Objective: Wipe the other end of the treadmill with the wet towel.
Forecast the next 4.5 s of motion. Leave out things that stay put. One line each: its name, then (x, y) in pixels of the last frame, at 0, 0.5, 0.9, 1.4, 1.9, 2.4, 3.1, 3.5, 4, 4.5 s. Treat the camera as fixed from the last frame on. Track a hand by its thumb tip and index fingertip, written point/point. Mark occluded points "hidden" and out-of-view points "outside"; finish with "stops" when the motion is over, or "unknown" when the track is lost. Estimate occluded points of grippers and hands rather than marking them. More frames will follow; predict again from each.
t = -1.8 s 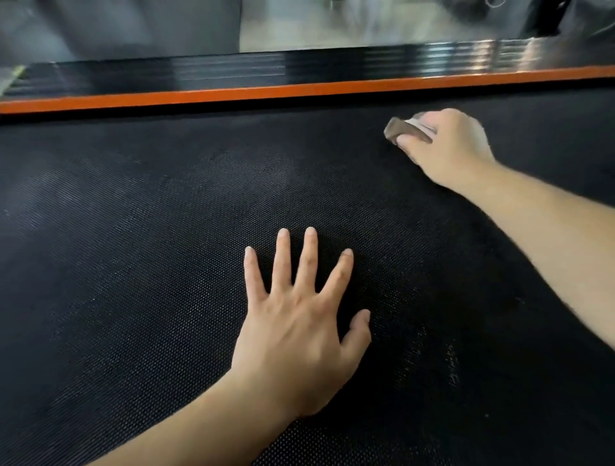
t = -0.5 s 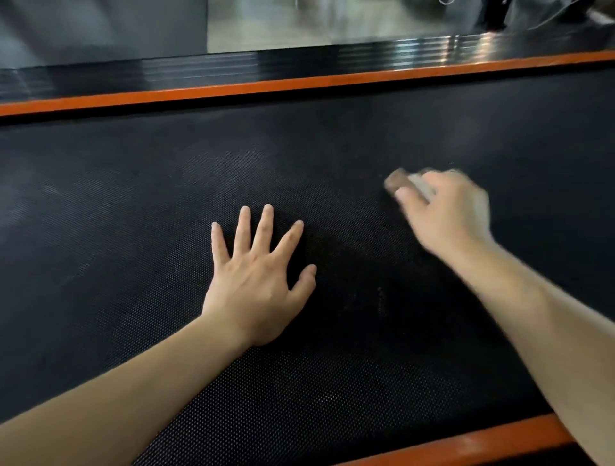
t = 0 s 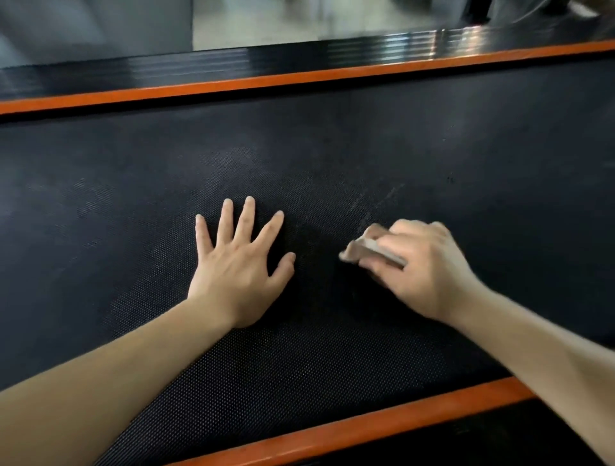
folded brown-gray towel: (370, 251) (426, 244) (449, 280) (464, 301) (458, 245) (421, 146) (388, 100) (395, 77) (411, 92) (414, 164)
left hand: (291, 254)/(278, 209) (290, 253)/(277, 211) (291, 254)/(290, 216) (332, 262)/(318, 223) (360, 252)/(346, 214) (384, 218)/(352, 185) (389, 216)/(355, 181) stops
right hand: (359, 256)/(374, 262) (424, 247)/(437, 259) (437, 296)/(450, 294) (450, 317)/(474, 325) (447, 249)/(467, 260) (416, 149)/(419, 151) (384, 105)/(385, 104) (391, 83)/(398, 80) (407, 93)/(413, 94) (415, 166)/(414, 165)

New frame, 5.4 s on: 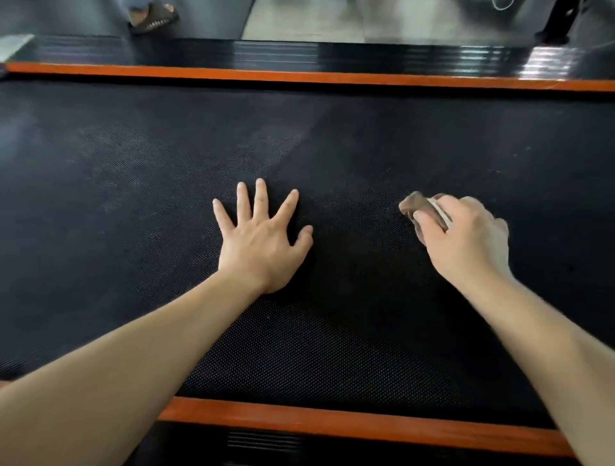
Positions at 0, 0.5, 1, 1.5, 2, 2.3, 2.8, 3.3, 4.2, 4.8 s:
folded brown-gray towel: (425, 209) (370, 313) (422, 355) (467, 292) (429, 280) (421, 240) (437, 183) (434, 150) (409, 124) (392, 105)
left hand: (308, 225)/(293, 188) (309, 227)/(292, 190) (305, 230)/(290, 195) (351, 240)/(336, 205) (355, 241)/(339, 201) (355, 241)/(339, 201) (358, 243)/(342, 200) (386, 219)/(349, 183) stops
right hand: (420, 209)/(428, 212) (364, 326)/(365, 320) (418, 378)/(418, 360) (450, 295)/(484, 322) (418, 296)/(419, 288) (411, 245)/(421, 238) (429, 188)/(435, 184) (428, 152)/(440, 154) (406, 127)/(412, 124) (390, 105)/(397, 105)

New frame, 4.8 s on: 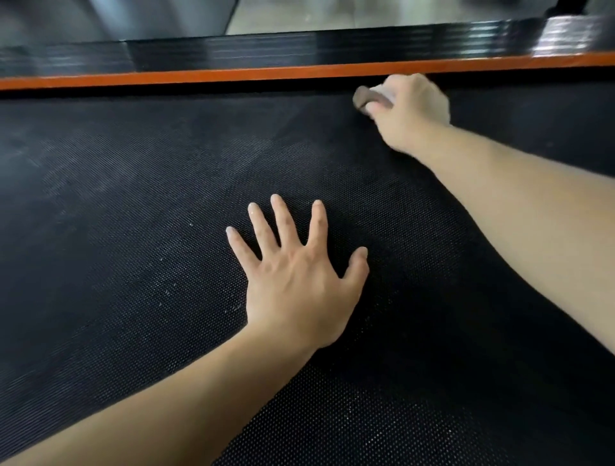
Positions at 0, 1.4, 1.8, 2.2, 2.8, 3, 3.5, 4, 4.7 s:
folded brown-gray towel: (373, 98) (459, 214) (461, 318) (494, 417) outside outside outside (563, 325) (491, 209)
left hand: (362, 246)/(315, 195) (362, 246)/(315, 199) (359, 247)/(314, 200) (359, 248)/(313, 200) (358, 246)/(312, 202) (358, 246)/(314, 204) (405, 259)/(375, 215) (407, 258)/(375, 212) (412, 259)/(378, 211)
right hand: (370, 98)/(380, 97) (459, 219)/(467, 216) (458, 331)/(459, 320) (486, 462)/(492, 451) (602, 445)/outside outside outside (545, 342)/(568, 349) (486, 217)/(490, 209)

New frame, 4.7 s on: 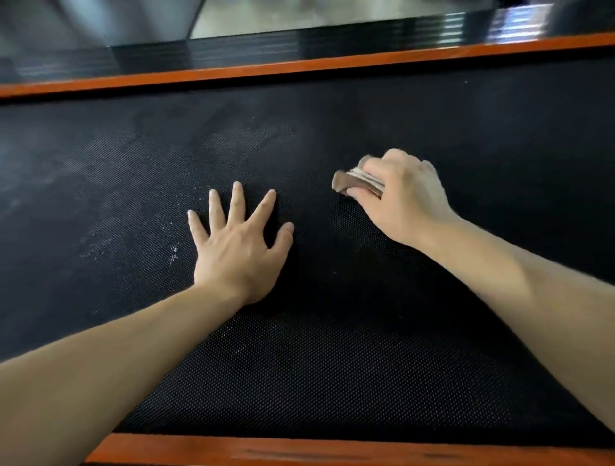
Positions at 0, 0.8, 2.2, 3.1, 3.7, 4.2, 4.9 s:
folded brown-gray towel: (357, 181) (357, 144) (399, 67) (405, 133) (441, 165) (437, 285) (504, 348)
left hand: (290, 223)/(270, 187) (312, 223)/(295, 185) (348, 206)/(314, 169) (348, 207)/(313, 172) (348, 207)/(313, 174) stops
right hand: (349, 186)/(360, 181) (349, 150)/(363, 147) (392, 66)/(406, 77) (405, 132)/(413, 135) (443, 159)/(452, 167) (433, 299)/(438, 298) (494, 368)/(504, 373)

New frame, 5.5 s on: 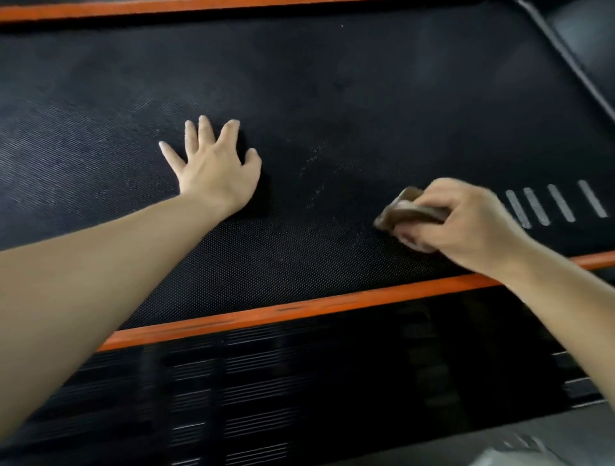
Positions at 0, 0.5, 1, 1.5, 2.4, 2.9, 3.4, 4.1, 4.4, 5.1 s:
folded brown-gray towel: (406, 214) (373, 174) (358, 142) (365, 65) (309, 34) (328, 14) (364, 16) (384, 71) (418, 96) (444, 181)
left hand: (250, 151)/(232, 125) (267, 148)/(240, 125) (268, 147)/(242, 122) (276, 145)/(256, 113) (277, 145)/(255, 108) (277, 144)/(255, 107) (277, 144)/(256, 108) (277, 145)/(255, 112) (277, 146)/(255, 115) (276, 147)/(254, 120)
right hand: (396, 231)/(405, 226) (362, 179)/(385, 194) (346, 150)/(360, 155) (353, 66)/(360, 72) (304, 38)/(316, 43) (322, 20)/(334, 25) (357, 18)/(368, 29) (380, 69)/(391, 79) (410, 89)/(424, 108) (431, 189)/(455, 201)

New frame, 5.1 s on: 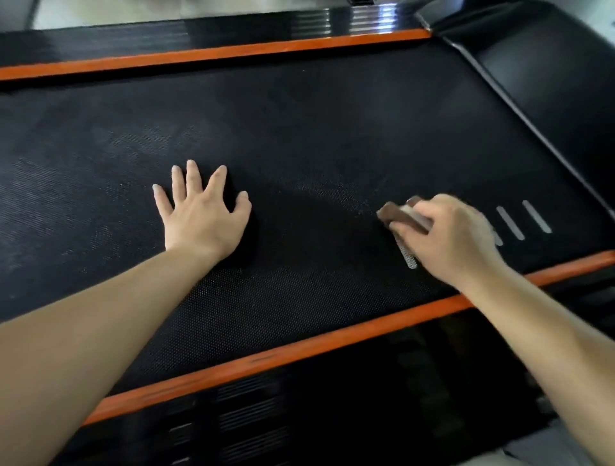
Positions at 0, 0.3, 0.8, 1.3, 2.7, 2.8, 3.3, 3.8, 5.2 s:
folded brown-gray towel: (403, 215) (441, 232) (415, 216) (401, 164) (365, 115) (381, 78) (345, 79) (318, 66) (385, 93)
left hand: (242, 193)/(218, 168) (278, 205)/(260, 180) (303, 211)/(283, 184) (309, 208)/(286, 175) (352, 163)/(320, 134) (353, 163)/(320, 134) (354, 163)/(322, 132) (355, 162)/(324, 129) (353, 162)/(321, 133)
right hand: (392, 223)/(415, 232) (426, 244)/(443, 247) (407, 219)/(429, 228) (392, 170)/(404, 168) (359, 124)/(365, 125) (373, 83)/(380, 87) (339, 82)/(343, 80) (315, 68)/(324, 67) (383, 90)/(390, 94)

